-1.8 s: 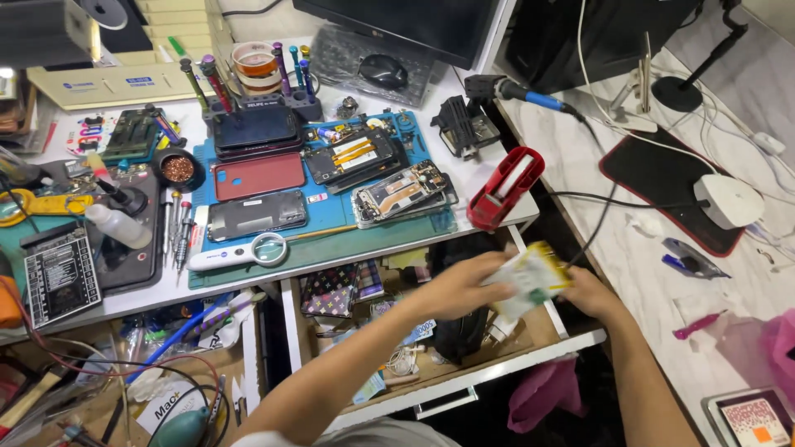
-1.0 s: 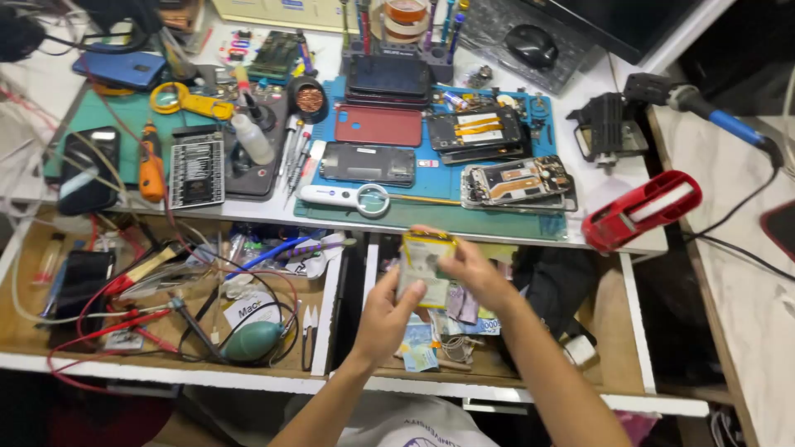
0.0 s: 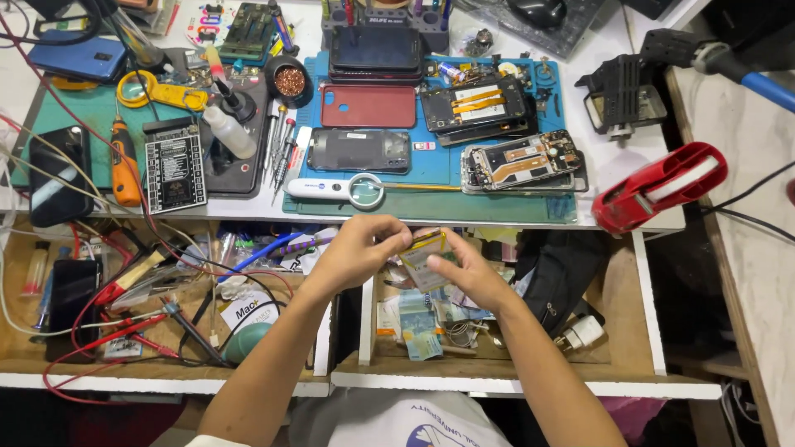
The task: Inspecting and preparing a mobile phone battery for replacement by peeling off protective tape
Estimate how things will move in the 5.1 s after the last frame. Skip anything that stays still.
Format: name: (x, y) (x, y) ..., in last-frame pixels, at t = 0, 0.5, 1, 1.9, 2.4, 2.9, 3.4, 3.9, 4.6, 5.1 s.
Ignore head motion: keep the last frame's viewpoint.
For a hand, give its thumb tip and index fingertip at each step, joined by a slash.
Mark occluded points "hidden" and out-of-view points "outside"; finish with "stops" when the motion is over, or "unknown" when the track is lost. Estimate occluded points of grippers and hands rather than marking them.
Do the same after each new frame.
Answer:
silver phone battery with yellow tape edges: (429, 260) (409, 239) (415, 232) (413, 236) (416, 235) (414, 239) (418, 235) (416, 237) (420, 225) (421, 230)
left hand: (411, 244)/(414, 245) (390, 228)/(395, 228) (392, 217)/(397, 216) (401, 221)/(392, 233) (403, 221)/(393, 232) (402, 229)/(388, 239) (403, 217)/(397, 220) (394, 220)/(395, 216) (398, 203)/(402, 208) (400, 214)/(399, 224)
right hand: (425, 269)/(414, 234) (415, 241)/(403, 231) (417, 235)/(413, 229) (416, 238)/(410, 239) (416, 242)/(412, 242) (414, 245)/(410, 247) (418, 242)/(416, 242) (423, 246)/(422, 248) (418, 229)/(416, 229) (420, 226)/(416, 226)

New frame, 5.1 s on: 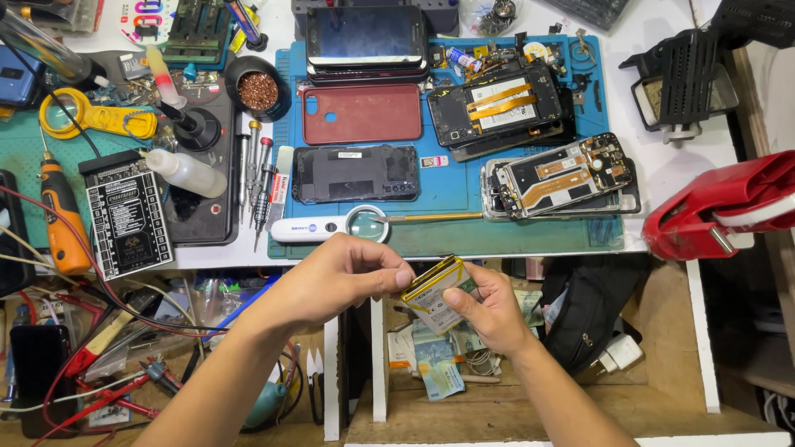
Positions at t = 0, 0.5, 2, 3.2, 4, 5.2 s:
silver phone battery with yellow tape edges: (439, 294) (440, 292) (438, 298) (455, 288) (451, 284) (447, 297)
left hand: (411, 278)/(410, 287) (408, 276)/(412, 275) (403, 285)/(411, 283) (388, 269)/(396, 277) (332, 284)/(335, 282) (404, 291)/(410, 290)
right hand: (437, 290)/(430, 285) (441, 292)/(436, 281) (443, 298)/(430, 282) (446, 294)/(436, 273) (439, 297)/(437, 269) (437, 305)/(433, 279)

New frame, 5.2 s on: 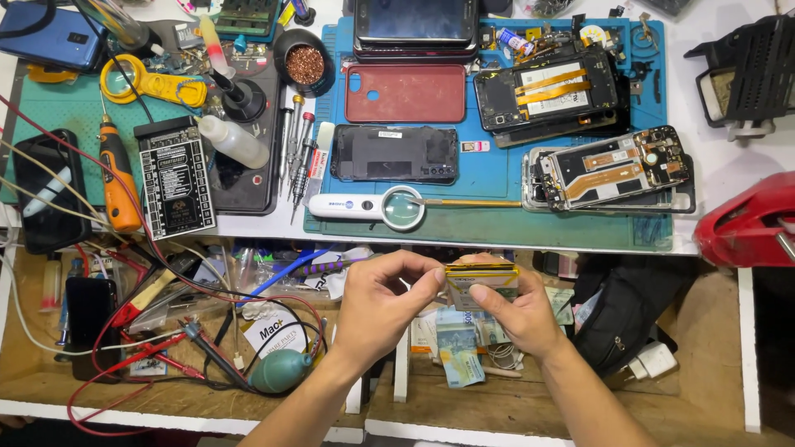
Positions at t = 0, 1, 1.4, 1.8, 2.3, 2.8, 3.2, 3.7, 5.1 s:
silver phone battery with yellow tape edges: (481, 283) (491, 286) (482, 285) (483, 288) (481, 299) (473, 301) (472, 297) (467, 279) (483, 289)
left hand: (440, 272)/(446, 272) (468, 281)/(480, 271) (463, 286)/(469, 272) (462, 287)/(467, 272) (462, 292)/(469, 289) (461, 286)/(457, 298) (462, 277)/(457, 294) (456, 270)/(459, 261) (460, 271)/(457, 273)
right hand: (469, 291)/(467, 265) (466, 297)/(463, 278) (462, 305)/(464, 287) (467, 305)/(461, 279) (475, 319)/(461, 294) (463, 319)/(457, 301) (464, 313)/(458, 297) (456, 296)/(454, 284) (458, 301)/(462, 281)

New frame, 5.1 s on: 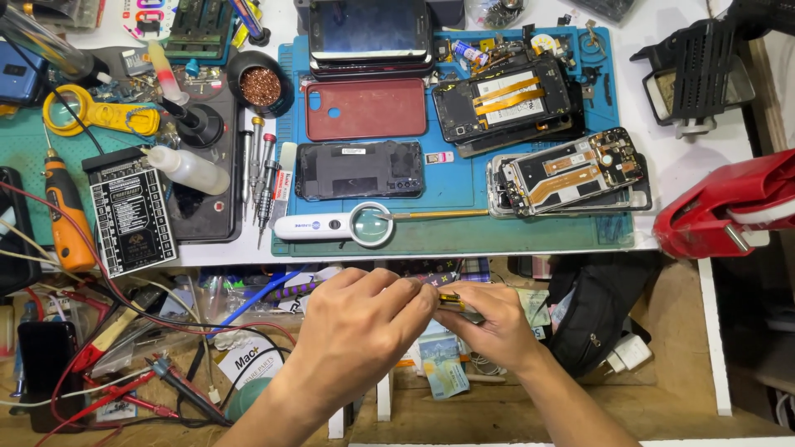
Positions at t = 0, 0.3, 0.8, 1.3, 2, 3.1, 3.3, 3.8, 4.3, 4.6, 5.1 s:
silver phone battery with yellow tape edges: (452, 304) (452, 302) (447, 303) (454, 288) (448, 280) (453, 301) (454, 301) (486, 265) (470, 284) (482, 291) (487, 289)
thin gold-handled craft knife: (435, 215) (435, 215) (435, 215) (435, 215) (435, 215) (435, 215) (435, 215) (435, 215) (441, 214) (399, 186) (327, 368)
left hand: (426, 290)/(423, 292) (428, 287)/(423, 288) (425, 301)/(428, 288) (398, 283)/(407, 292) (419, 273)/(422, 272) (430, 265)/(428, 273) (434, 268)/(430, 274) (328, 231)/(340, 208) (408, 211)/(414, 209) (382, 204)/(383, 201) (383, 327)/(390, 294)
right hand: (431, 316)/(434, 296) (431, 316)/(433, 294) (432, 321)/(428, 302) (466, 278)/(442, 272) (439, 300)/(441, 248) (450, 279)/(444, 292) (449, 280)/(444, 294) (502, 244)/(484, 241) (491, 291)/(468, 237) (493, 307)/(474, 233) (492, 291)/(473, 238)

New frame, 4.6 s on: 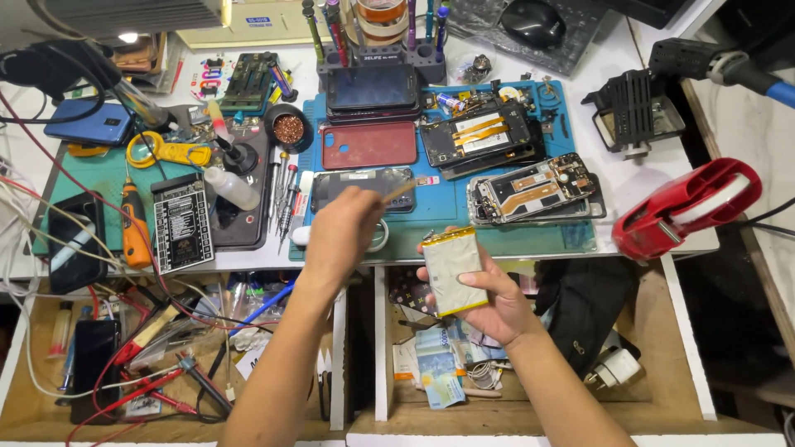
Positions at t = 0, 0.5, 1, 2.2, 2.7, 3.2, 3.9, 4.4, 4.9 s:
silver phone battery with yellow tape edges: (455, 271) (461, 272) (474, 281) (518, 271) (492, 279) (475, 277) (463, 263) (451, 265) (454, 279)
thin gold-handled craft knife: (391, 196) (328, 315) (349, 325) (415, 234) stops
left hand: (379, 210)/(380, 208) (372, 287)/(379, 264) (376, 285)/(392, 292) (483, 268)/(483, 261) (478, 273)/(483, 268) (444, 263)/(449, 259) (392, 242)/(402, 233) unknown
right hand: (463, 282)/(448, 226) (463, 272)/(450, 234) (480, 278)/(460, 245) (522, 257)/(477, 227) (499, 273)/(462, 226) (469, 277)/(463, 222) (460, 257)/(456, 232) (449, 267)/(447, 253) (457, 279)/(445, 250)

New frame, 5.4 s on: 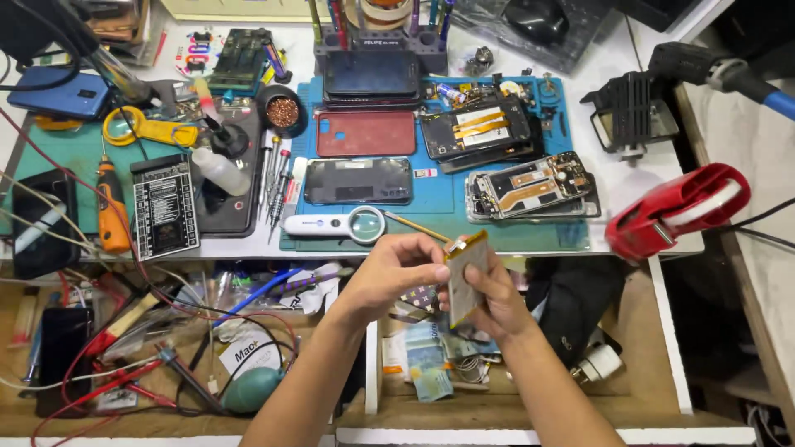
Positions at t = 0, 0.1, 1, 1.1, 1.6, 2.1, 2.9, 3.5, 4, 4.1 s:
silver phone battery with yellow tape edges: (467, 277) (468, 281) (461, 267) (457, 266) (455, 264) (456, 262) (452, 273) (454, 275) (449, 269) (448, 270)
left hand: (464, 282)/(454, 270) (460, 285)/(451, 270) (427, 251)/(425, 251) (431, 251)/(427, 251) (425, 240)/(421, 246) (419, 252)/(421, 244) (407, 244)/(427, 247) (422, 254)/(426, 242) (413, 248)/(410, 261) (412, 246)/(409, 259)
right hand: (467, 269)/(463, 241) (467, 271)/(459, 243) (458, 259)/(457, 232) (451, 258)/(453, 233) (443, 257)/(444, 246) (439, 256)/(439, 239) (439, 263)/(438, 250) (448, 264)/(441, 248) (434, 266)/(434, 252) (435, 265)/(435, 252)

